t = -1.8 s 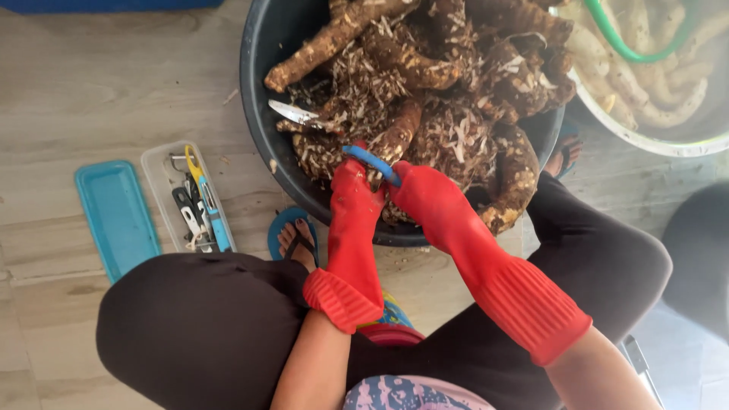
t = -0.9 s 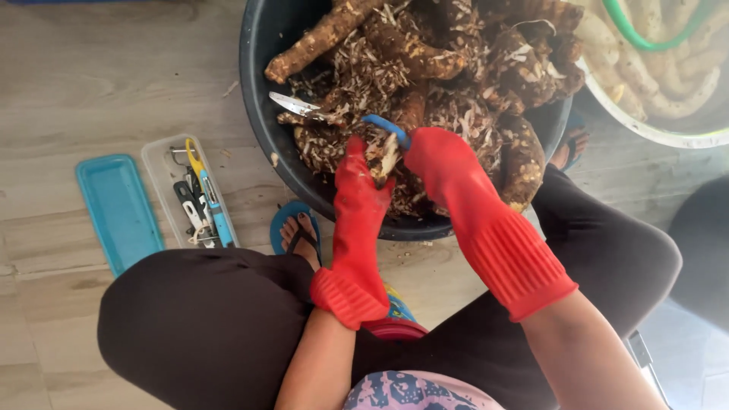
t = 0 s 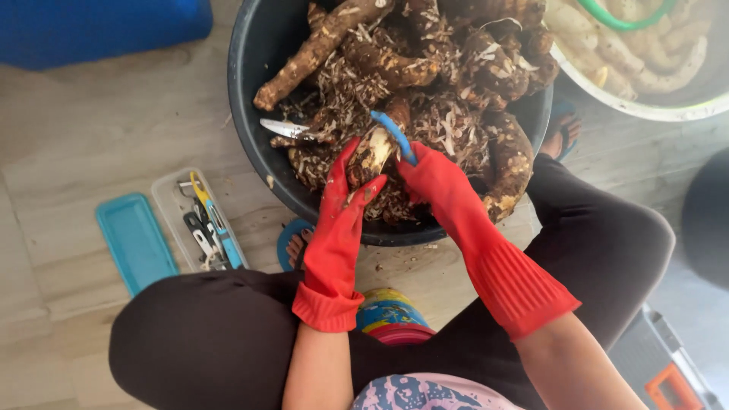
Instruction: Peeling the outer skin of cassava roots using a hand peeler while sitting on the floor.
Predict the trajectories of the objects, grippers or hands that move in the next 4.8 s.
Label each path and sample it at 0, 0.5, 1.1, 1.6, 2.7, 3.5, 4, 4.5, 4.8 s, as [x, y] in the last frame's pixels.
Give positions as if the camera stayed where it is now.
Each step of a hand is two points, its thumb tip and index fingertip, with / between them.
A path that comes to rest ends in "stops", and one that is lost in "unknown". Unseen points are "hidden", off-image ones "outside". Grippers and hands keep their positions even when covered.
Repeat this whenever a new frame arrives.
blue hand peeler: [395, 134] [391, 131] [378, 177] [388, 170] [388, 160] [377, 181] [384, 147] [390, 151] [386, 174]
long cassava root: [379, 143] [406, 131] [393, 131] [402, 128] [411, 131] [388, 145] [397, 137] stops
left hand: [376, 179]/[357, 138] [389, 170]/[377, 133] [356, 148]/[361, 125] [379, 143]/[376, 127] [410, 160]/[399, 148] [327, 138]/[378, 140] [370, 151]/[373, 144] [342, 152]/[379, 136] [344, 154]/[378, 139]
right hand: [397, 168]/[400, 165] [393, 170]/[388, 163] [382, 204]/[392, 199] [402, 197]/[411, 187] [409, 177]/[421, 181] [409, 199]/[416, 202] [395, 177]/[409, 186] [396, 186]/[411, 190] [391, 204]/[407, 209]

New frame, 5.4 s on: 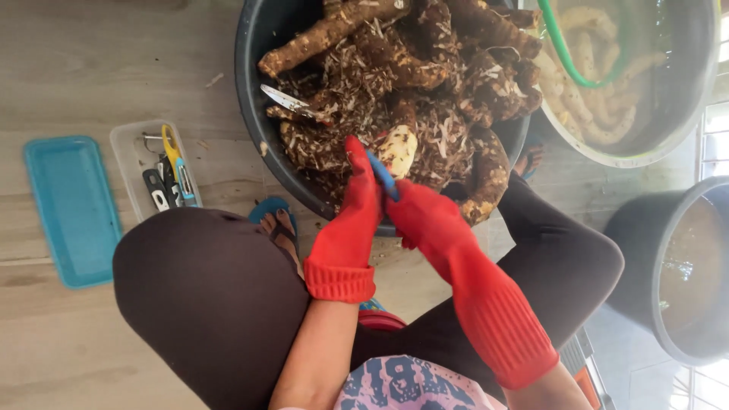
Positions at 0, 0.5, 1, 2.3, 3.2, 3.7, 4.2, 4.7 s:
blue hand peeler: [383, 174] [383, 156] [377, 177] [371, 147] [348, 154] [351, 162] [364, 149] [354, 140]
long cassava root: [400, 143] [397, 136] [392, 143] [368, 149] [354, 149] [363, 146] [369, 144] [368, 143]
left hand: [358, 116]/[397, 141] [339, 134]/[374, 153] [348, 125]/[386, 159] [344, 160]/[339, 167] [315, 156]/[310, 167] [318, 149]/[322, 163] [321, 145]/[335, 163] [325, 146]/[337, 163]
right hand: [383, 201]/[391, 207] [393, 191]/[395, 205] [381, 197]/[385, 210] [374, 178]/[378, 174] [360, 183]/[361, 174] [359, 189]/[365, 182] [365, 177]/[371, 174] [367, 164]/[373, 163]

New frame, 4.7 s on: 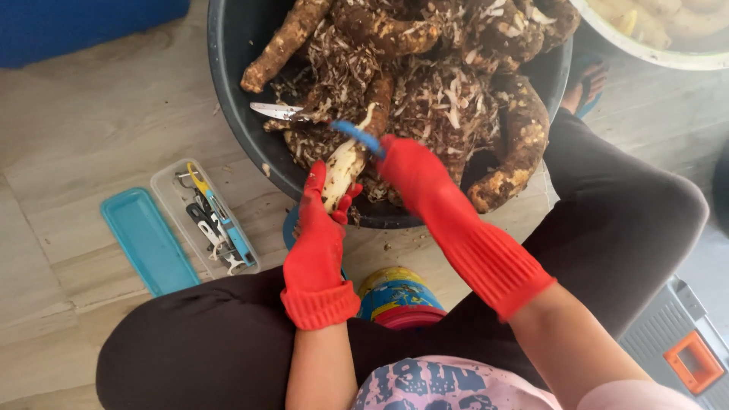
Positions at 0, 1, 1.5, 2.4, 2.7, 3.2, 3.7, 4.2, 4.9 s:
blue hand peeler: [360, 137] [384, 121] [375, 116] [353, 145] [381, 117] [377, 91] [386, 104] [397, 136] [389, 167]
long cassava root: [359, 146] [361, 142] [358, 147] [361, 139] [363, 141] [359, 136] [370, 142] [369, 140] [383, 159]
left hand: [311, 166]/[336, 175] [314, 164]/[341, 168] [311, 166]/[339, 174] [317, 165]/[339, 175] [317, 165]/[342, 176] [315, 167]/[338, 177] [331, 157]/[344, 165] [327, 161]/[340, 161] [399, 187]/[385, 168]
right hand: [378, 159]/[388, 154] [398, 155]/[401, 147] [425, 154]/[422, 134] [376, 178]/[385, 163] [394, 145]/[403, 141] [404, 112]/[408, 103] [403, 130]/[408, 121] [389, 164]/[396, 164] [409, 190]/[416, 175]

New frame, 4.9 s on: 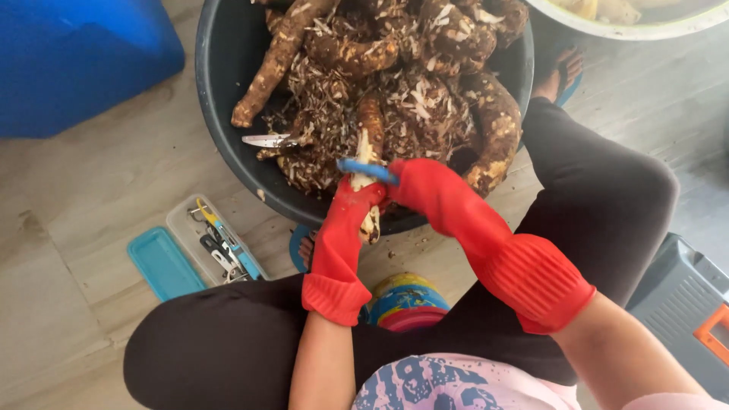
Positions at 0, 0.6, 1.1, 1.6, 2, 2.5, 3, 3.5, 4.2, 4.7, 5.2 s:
blue hand peeler: [369, 171] [378, 170] [404, 126] [419, 99] [424, 100] [417, 131] [415, 118] [423, 88] [428, 93] [420, 109] [400, 135]
long cassava root: [367, 165] [368, 168] [393, 172] [401, 171] [405, 167] [405, 171] [401, 171] [403, 158] [405, 138] stops
left hand: [383, 188]/[371, 174] [381, 189]/[380, 176] [405, 201]/[381, 180] [413, 220]/[382, 186] [403, 217]/[382, 177] [392, 218]/[381, 175] [396, 217]/[378, 175] [397, 212]/[381, 168] [380, 194]/[377, 150] [367, 143]/[359, 180] [365, 142]/[359, 181]
right hand: [389, 188]/[396, 175] [395, 199]/[402, 183] [420, 160]/[422, 149] [440, 141]/[440, 132] [431, 123]/[438, 125] [445, 153]/[444, 143] [432, 154]/[429, 137] [445, 114]/[448, 101] [449, 127]/[450, 115] [443, 140]/[447, 128] [417, 162]/[426, 157]

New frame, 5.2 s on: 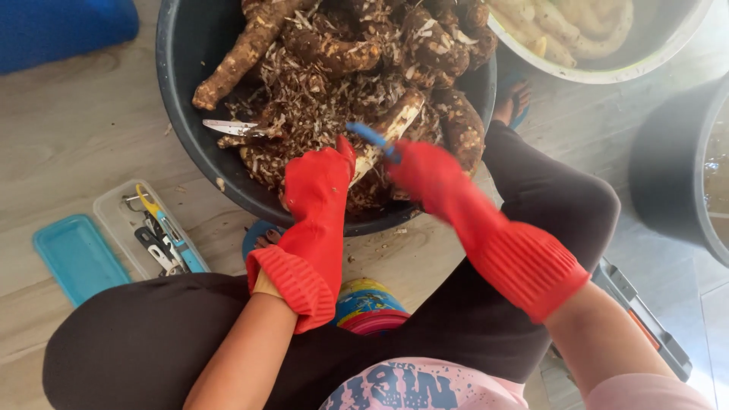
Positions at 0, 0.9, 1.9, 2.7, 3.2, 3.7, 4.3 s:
blue hand peeler: [374, 139] [404, 114] [398, 110] [370, 135] [375, 131] [364, 128] [350, 154]
left hand: [341, 141]/[328, 182] [334, 141]/[331, 181] [328, 177]/[339, 141] [326, 159]/[331, 178] [324, 167]/[327, 175] [320, 174]/[321, 172] [319, 169]/[323, 176]
right hand: [389, 168]/[396, 164] [407, 146]/[418, 139] [413, 142]/[417, 132] [393, 165]/[403, 163] [380, 163]/[392, 166] [375, 166]/[385, 161] [350, 183]/[364, 184]

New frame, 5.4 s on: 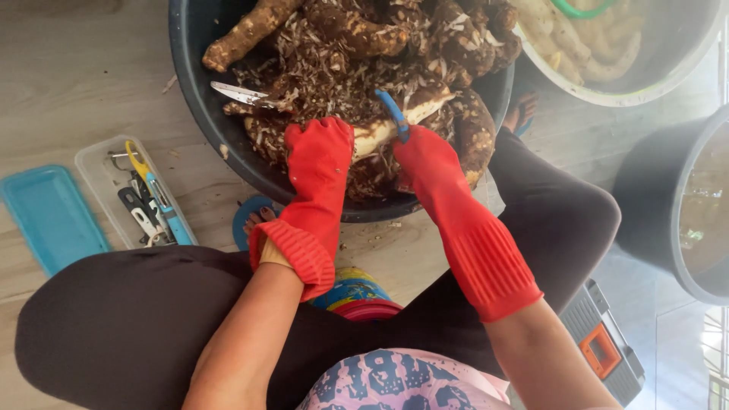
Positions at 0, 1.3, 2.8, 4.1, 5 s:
blue hand peeler: [394, 113] [382, 119] [420, 104] [365, 146] [382, 122]
long cassava root: [393, 124] [394, 124] [387, 141] [389, 136] [384, 135]
left hand: [321, 129]/[331, 140] [322, 127]/[331, 142] [333, 180]/[331, 171] [319, 180]/[315, 170] [326, 140]/[316, 160]
right hand: [379, 149]/[388, 149] [380, 153]/[395, 154] [418, 137]/[417, 149] [364, 178]/[371, 178] [391, 158]/[397, 156]

